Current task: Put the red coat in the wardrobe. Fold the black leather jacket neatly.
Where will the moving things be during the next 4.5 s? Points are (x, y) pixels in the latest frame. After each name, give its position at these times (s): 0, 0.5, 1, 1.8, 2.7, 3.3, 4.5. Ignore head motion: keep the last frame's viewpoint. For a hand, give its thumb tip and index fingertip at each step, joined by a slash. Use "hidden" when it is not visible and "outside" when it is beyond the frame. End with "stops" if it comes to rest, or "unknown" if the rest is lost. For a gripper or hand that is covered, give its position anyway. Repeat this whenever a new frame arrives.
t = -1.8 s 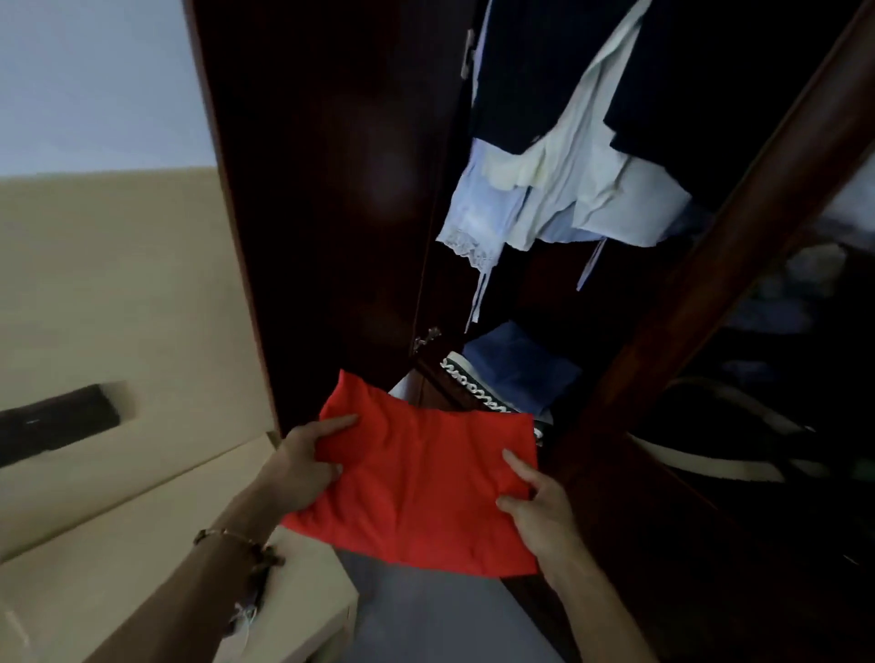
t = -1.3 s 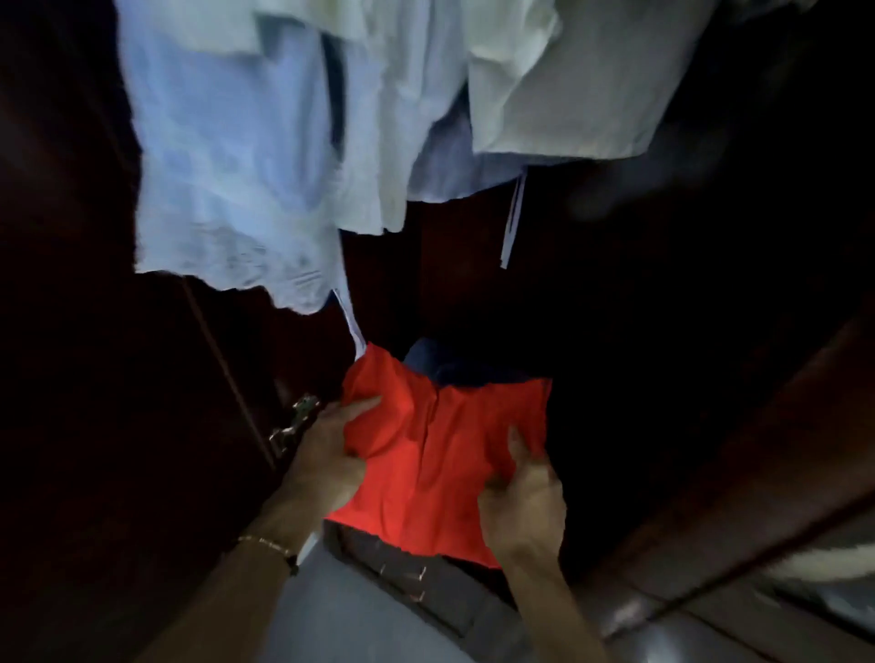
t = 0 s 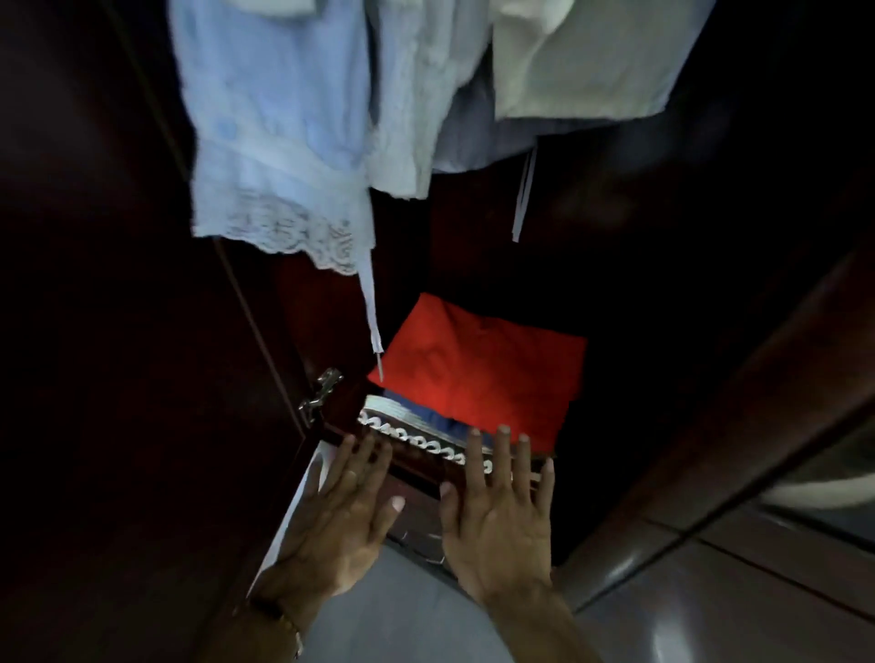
left hand: (393, 491)/(375, 466) outside unknown
right hand: (451, 493)/(477, 451) outside unknown

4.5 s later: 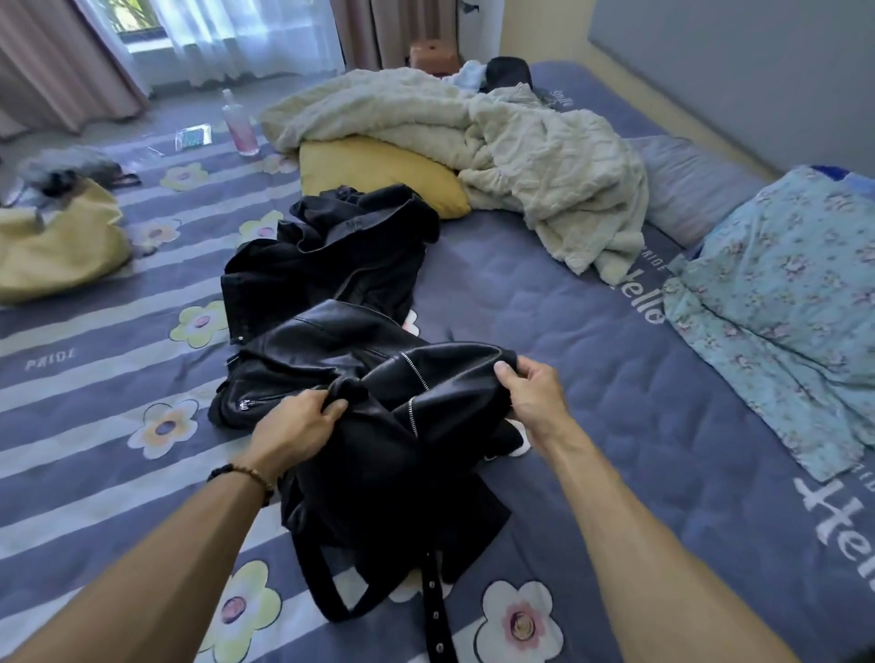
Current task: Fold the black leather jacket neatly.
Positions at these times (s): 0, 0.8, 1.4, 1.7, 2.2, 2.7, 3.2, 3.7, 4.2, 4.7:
black leather jacket: (376, 424) (453, 400) (497, 395) (505, 430) (513, 447) (536, 440) outside hidden hidden hidden
left hand: (344, 399)/(336, 415) (416, 402)/(425, 379) (501, 447)/(513, 416) (500, 544)/(515, 531) (537, 535)/(527, 537) (584, 443)/(585, 424) (594, 577)/(568, 493) (618, 401)/(616, 355) outside unknown
right hand: (493, 364)/(483, 372) (690, 316)/(686, 312) (675, 506)/(690, 504) (646, 444)/(682, 436) (611, 465)/(620, 462) (664, 455)/(640, 445) (724, 436)/(704, 458) outside outside outside

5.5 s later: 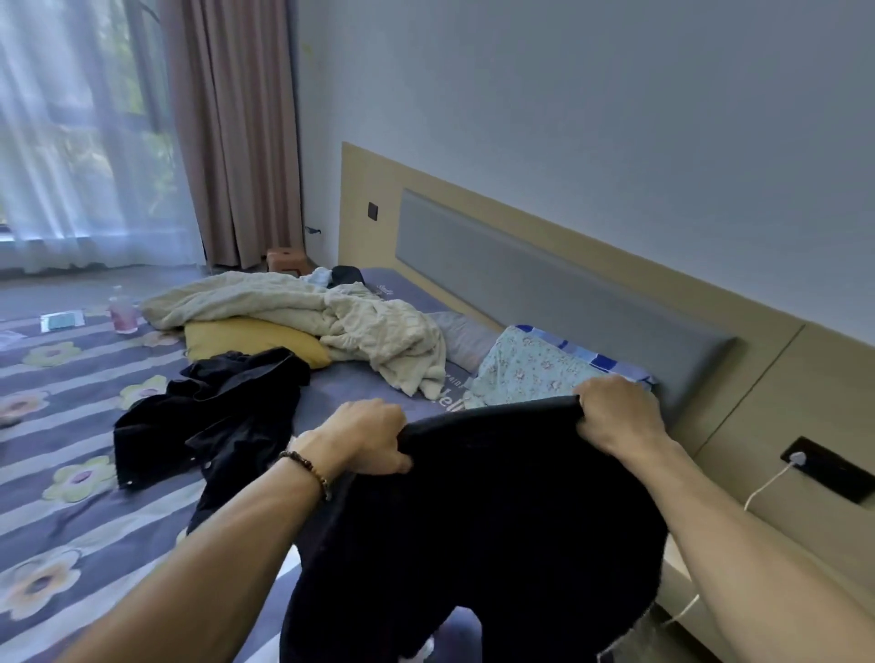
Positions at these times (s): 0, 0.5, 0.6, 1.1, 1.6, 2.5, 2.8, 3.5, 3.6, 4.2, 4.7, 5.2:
black leather jacket: (485, 526) (486, 528) (488, 534) (587, 631) (499, 586) (443, 519) (421, 491) (420, 485) (422, 485) (429, 503) (444, 519) (433, 521)
left hand: (413, 457)/(389, 437) (372, 456)/(374, 469) (382, 437)/(396, 440) (500, 436)/(522, 415) (464, 486)/(467, 445) (351, 545)/(324, 546) (293, 473)/(286, 482) (404, 463)/(384, 436) (406, 457)/(391, 435) (412, 494)/(395, 490) (429, 535)/(431, 523) (353, 612)/(359, 589)
right hand: (588, 411)/(584, 403) (606, 413)/(612, 386) (615, 430)/(621, 411) (703, 465)/(693, 458) (555, 476)/(548, 465) (387, 511)/(386, 498) (381, 488)/(382, 492) (417, 445)/(430, 452) (419, 456)/(421, 456) (430, 502)/(421, 487) (479, 514)/(500, 516) (430, 570)/(437, 572)

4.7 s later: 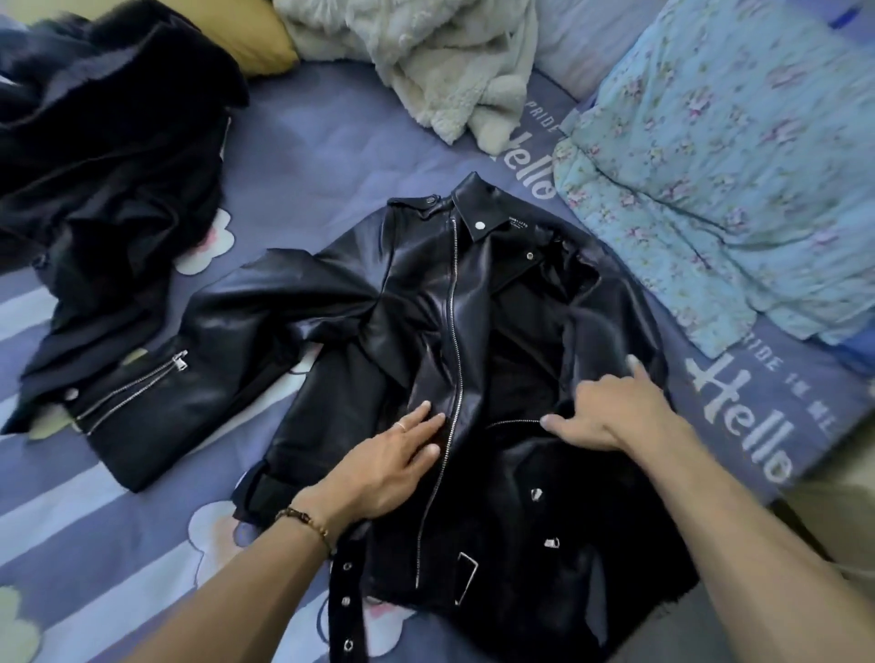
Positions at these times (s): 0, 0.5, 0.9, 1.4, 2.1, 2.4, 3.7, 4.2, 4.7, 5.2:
black leather jacket: (472, 410) (449, 411) (424, 430) (414, 407) (381, 305) (386, 314) (464, 331) (489, 340) (447, 384) (415, 389)
left hand: (435, 443)/(446, 411) (296, 534)/(308, 501) (167, 469)/(176, 460) (196, 459)/(241, 436) (256, 227)/(223, 189) (292, 266)/(244, 203) (564, 293)/(556, 237) (532, 263)/(506, 231) (458, 417)/(431, 406) (318, 506)/(329, 474)
right hand: (544, 417)/(586, 414) (430, 497)/(446, 491) (424, 516)/(426, 527) (421, 468)/(449, 436) (290, 275)/(329, 228) (320, 298)/(331, 253) (649, 335)/(657, 341) (655, 334)/(667, 344) (578, 460)/(624, 439) (362, 562)/(406, 500)

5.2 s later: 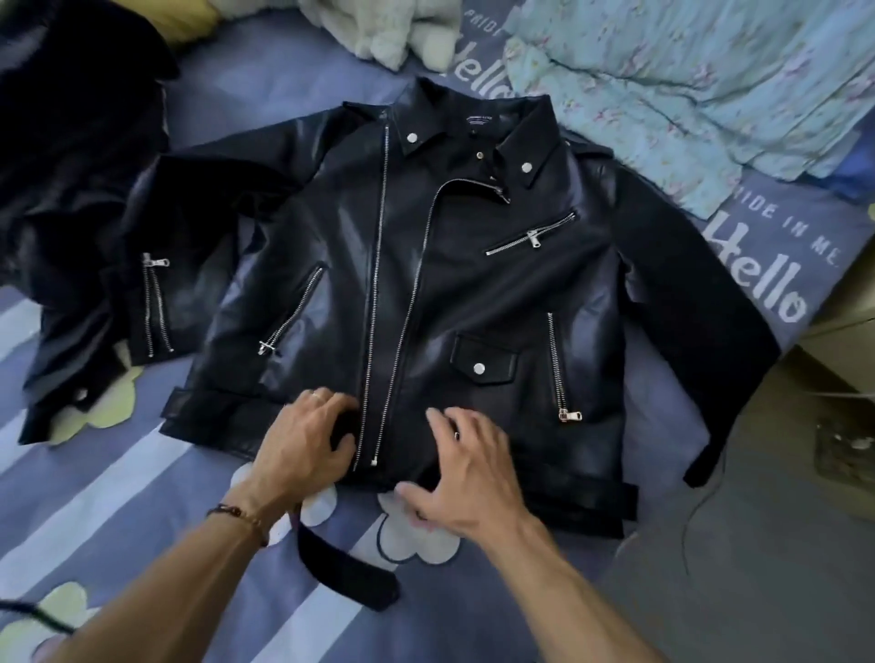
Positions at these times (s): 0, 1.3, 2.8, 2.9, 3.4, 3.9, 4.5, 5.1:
black leather jacket: (417, 308) (434, 295) (414, 224) (407, 229) (411, 243) (440, 255) (449, 277) (416, 287)
left hand: (349, 437)/(353, 412) (377, 308)/(380, 282) (336, 182)/(334, 174) (277, 171)/(258, 144) (232, 178)/(200, 181) (314, 247)/(309, 206) (326, 279)/(286, 217) (261, 277)/(246, 281)
right hand: (404, 478)/(434, 417) (425, 261)/(439, 263) (402, 182)/(392, 148) (350, 177)/(350, 145) (335, 221)/(345, 183) (364, 223)/(392, 243) (397, 279)/(411, 269) (346, 289)/(350, 242)

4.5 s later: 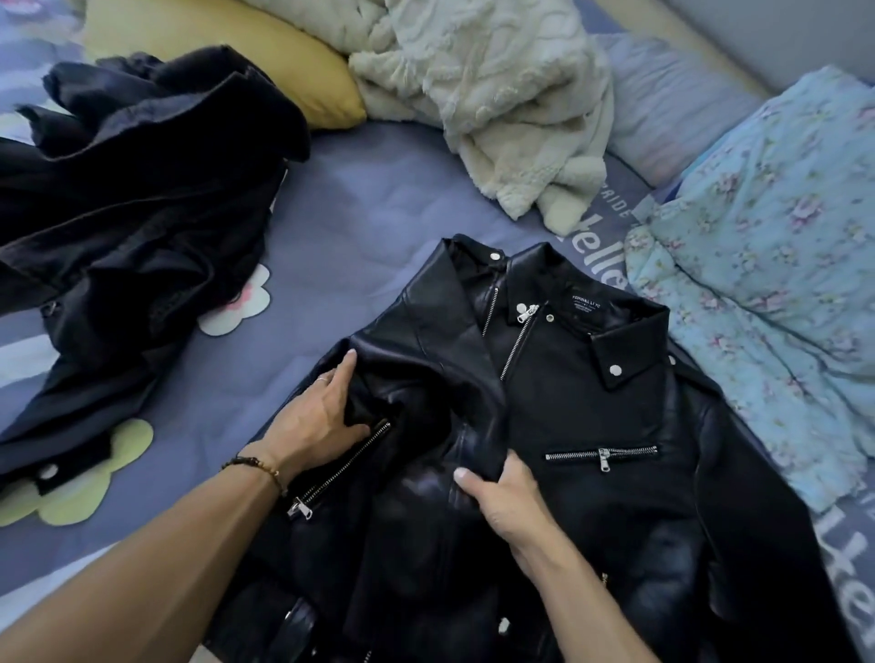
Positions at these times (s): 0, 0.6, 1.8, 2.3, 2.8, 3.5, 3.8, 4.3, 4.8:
black leather jacket: (506, 485) (463, 472) (512, 522) (535, 557) (487, 525) (460, 494) (464, 475) (507, 473) (509, 485)
left hand: (368, 426)/(353, 343) (300, 392)/(283, 388) (718, 628)/(691, 503) (644, 568)/(642, 544) (517, 651)/(421, 531) (525, 498)/(500, 451) (540, 473)/(508, 426) outside (424, 661)/outside
right hand: (448, 469)/(465, 455) (385, 445)/(408, 388) (786, 589)/(802, 574) (758, 599)/(798, 630) (547, 533)/(548, 531) (562, 499)/(550, 451) (625, 444)/(628, 398) (420, 582)/(392, 528) (415, 520)/(397, 529)

